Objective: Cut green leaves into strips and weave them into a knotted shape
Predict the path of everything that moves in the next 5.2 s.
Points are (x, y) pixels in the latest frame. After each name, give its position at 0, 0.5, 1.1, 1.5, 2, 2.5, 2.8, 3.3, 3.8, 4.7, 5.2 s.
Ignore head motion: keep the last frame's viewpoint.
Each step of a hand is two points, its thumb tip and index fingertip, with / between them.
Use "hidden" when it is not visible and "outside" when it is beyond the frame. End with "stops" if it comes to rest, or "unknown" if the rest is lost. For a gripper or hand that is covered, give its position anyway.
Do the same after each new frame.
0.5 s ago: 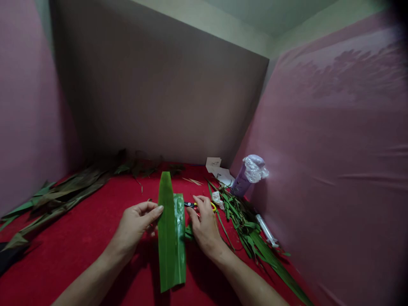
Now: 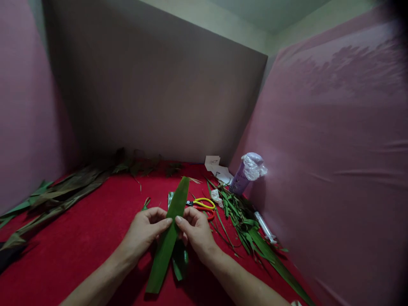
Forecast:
long tapered green leaf piece: (170, 232) (172, 229) (176, 228) (176, 227) (176, 228) (171, 232) (170, 235) (177, 226) (167, 247) (174, 219) (175, 219)
left hand: (176, 218)/(169, 221) (173, 219)/(176, 224) (174, 225)/(181, 222) (174, 225)/(181, 223) (174, 227)/(183, 225) (175, 217)/(174, 224) (174, 217)/(173, 224) (175, 216)/(173, 217) (170, 213)/(173, 214) (172, 209)/(178, 211) (177, 218)/(181, 216)
right hand: (176, 217)/(180, 220) (174, 218)/(176, 224) (176, 217)/(178, 223) (177, 217)/(179, 224) (178, 216)/(181, 224) (178, 216)/(179, 223) (181, 212)/(182, 225) (191, 204)/(190, 213) (179, 236)/(168, 233) (177, 222)/(181, 237) (177, 221)/(183, 237)

